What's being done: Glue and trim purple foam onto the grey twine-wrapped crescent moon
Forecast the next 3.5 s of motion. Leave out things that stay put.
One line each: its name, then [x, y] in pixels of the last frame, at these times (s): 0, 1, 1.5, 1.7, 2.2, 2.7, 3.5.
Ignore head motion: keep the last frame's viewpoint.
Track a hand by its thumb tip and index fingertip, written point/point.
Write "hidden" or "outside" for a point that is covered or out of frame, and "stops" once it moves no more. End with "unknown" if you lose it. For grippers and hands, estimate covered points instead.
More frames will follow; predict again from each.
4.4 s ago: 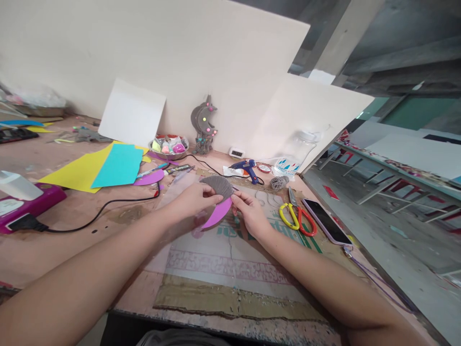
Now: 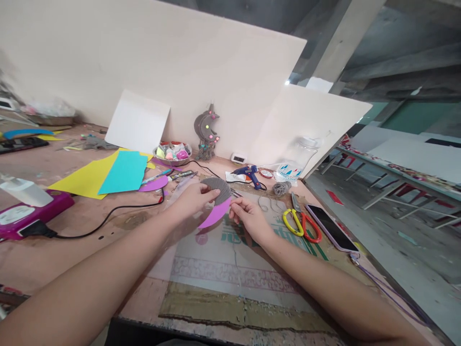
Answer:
left hand: [221, 190]/[214, 200] [226, 200]/[217, 211] [227, 202]/[217, 212] [227, 202]/[220, 211] [225, 197]/[221, 209] [222, 202]/[219, 208] [216, 186]/[214, 196]

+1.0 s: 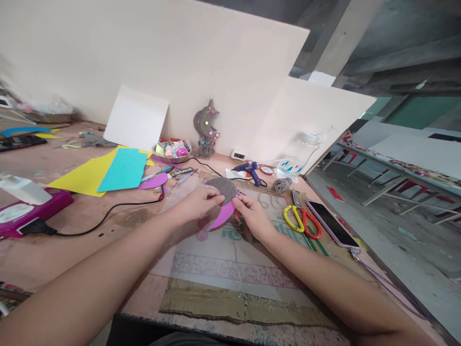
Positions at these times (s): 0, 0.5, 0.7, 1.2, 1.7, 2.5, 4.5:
left hand: [226, 197]/[217, 208] [226, 199]/[217, 209] [227, 198]/[220, 208] [225, 193]/[220, 205] [221, 199]/[219, 205] [215, 183]/[213, 192] [227, 198]/[221, 206]

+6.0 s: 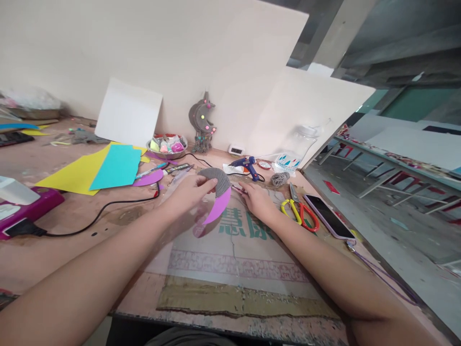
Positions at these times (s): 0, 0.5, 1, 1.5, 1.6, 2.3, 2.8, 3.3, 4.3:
small pink thread snips: [240, 189] [253, 172] [232, 196] [234, 195] [234, 197] [230, 198] [229, 200] [234, 195] [227, 197]
right hand: [244, 193]/[238, 183] [260, 183]/[251, 176] [235, 198]/[228, 187] [236, 197]/[232, 192] [235, 199]/[232, 195] [232, 201]/[230, 197] [231, 201]/[231, 200] [233, 199]/[231, 192] [231, 200]/[229, 198]

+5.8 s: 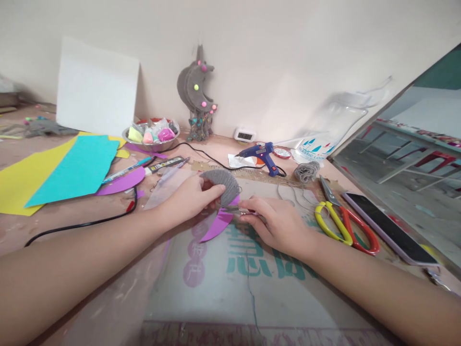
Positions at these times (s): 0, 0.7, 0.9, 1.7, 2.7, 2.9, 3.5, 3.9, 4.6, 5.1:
purple crescent moon half wrapped in grey twine: [229, 198] [230, 198] [230, 198] [231, 194] [234, 192] [233, 191] [236, 186] [251, 180] [232, 178] [238, 181]
small pink thread snips: [241, 211] [237, 212] [237, 213] [246, 209] [237, 233] stops
left hand: [227, 188]/[219, 203] [228, 188]/[219, 203] [227, 189]/[219, 202] [226, 181]/[219, 198] [231, 186]/[217, 198] [230, 184]/[216, 197] [230, 183]/[223, 192] [236, 191]/[226, 195] [219, 177]/[216, 192] [226, 179]/[220, 193]
right hand: [243, 216]/[243, 211] [241, 216]/[241, 213] [240, 216]/[241, 213] [248, 216]/[241, 202] [250, 195]/[249, 206] [257, 189]/[254, 197] [249, 197]/[244, 191] [261, 190]/[263, 193] [257, 190]/[258, 190] [256, 186]/[256, 194]

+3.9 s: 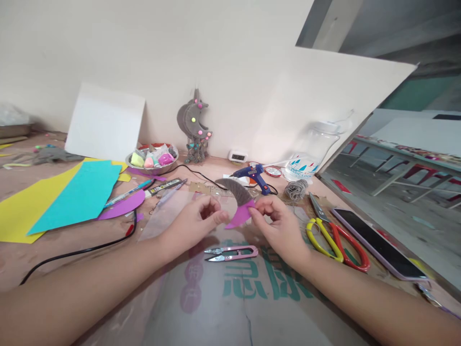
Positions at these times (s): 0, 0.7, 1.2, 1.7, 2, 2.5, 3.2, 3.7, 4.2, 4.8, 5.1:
purple crescent moon half wrapped in grey twine: [243, 201] [226, 200] [231, 202] [219, 192] [219, 185] [201, 178] [205, 169] [199, 180] [204, 187] [216, 196] [217, 199]
small pink thread snips: [232, 254] [232, 254] [232, 254] [232, 254] [231, 253] [246, 208] [265, 202] stops
left hand: [228, 212]/[220, 216] [214, 199]/[211, 214] [220, 201]/[215, 214] [209, 189]/[209, 199] [204, 181]/[198, 198] [189, 177]/[185, 187] [192, 167]/[190, 178] [190, 177]/[188, 185] [195, 181]/[192, 189] [206, 191]/[201, 199] [208, 193]/[202, 202]
right hand: [252, 210]/[254, 213] [248, 210]/[250, 210] [248, 206]/[248, 214] [253, 205]/[251, 216] [235, 238]/[230, 233] [252, 213]/[247, 213] [234, 236]/[231, 208] [169, 299]/[154, 298] outside/[190, 318] [265, 274]/[237, 258] [262, 288]/[237, 244]

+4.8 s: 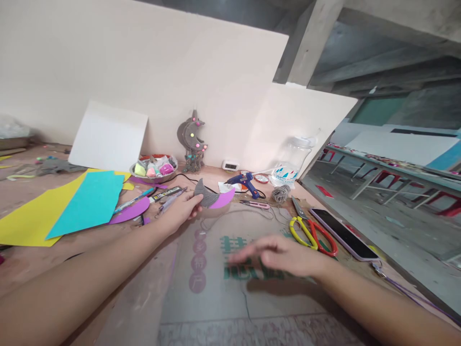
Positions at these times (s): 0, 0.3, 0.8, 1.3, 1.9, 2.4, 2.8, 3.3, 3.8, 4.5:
purple crescent moon half wrapped in grey twine: [214, 200] [215, 202] [217, 202] [221, 215] [222, 213] [219, 207] [216, 200] stops
blue hot glue gun: [243, 181] [243, 181] [243, 181] [243, 181] [241, 179] [257, 173] [255, 204] [248, 212] [246, 214] [245, 216]
left hand: [206, 196]/[201, 203] [207, 198]/[202, 206] [208, 199]/[203, 206] [213, 204]/[209, 213] [213, 203]/[211, 211] [209, 199]/[206, 208] [208, 198]/[204, 203] [208, 199]/[206, 205] stops
right hand: [255, 255]/[233, 248] [253, 267]/[233, 238] [259, 314]/[232, 311] [263, 199]/[262, 198] [239, 186]/[244, 189] [246, 179]/[245, 186] [245, 210]/[243, 213] [238, 218]/[242, 219] [237, 220]/[240, 221] [237, 221]/[244, 224]

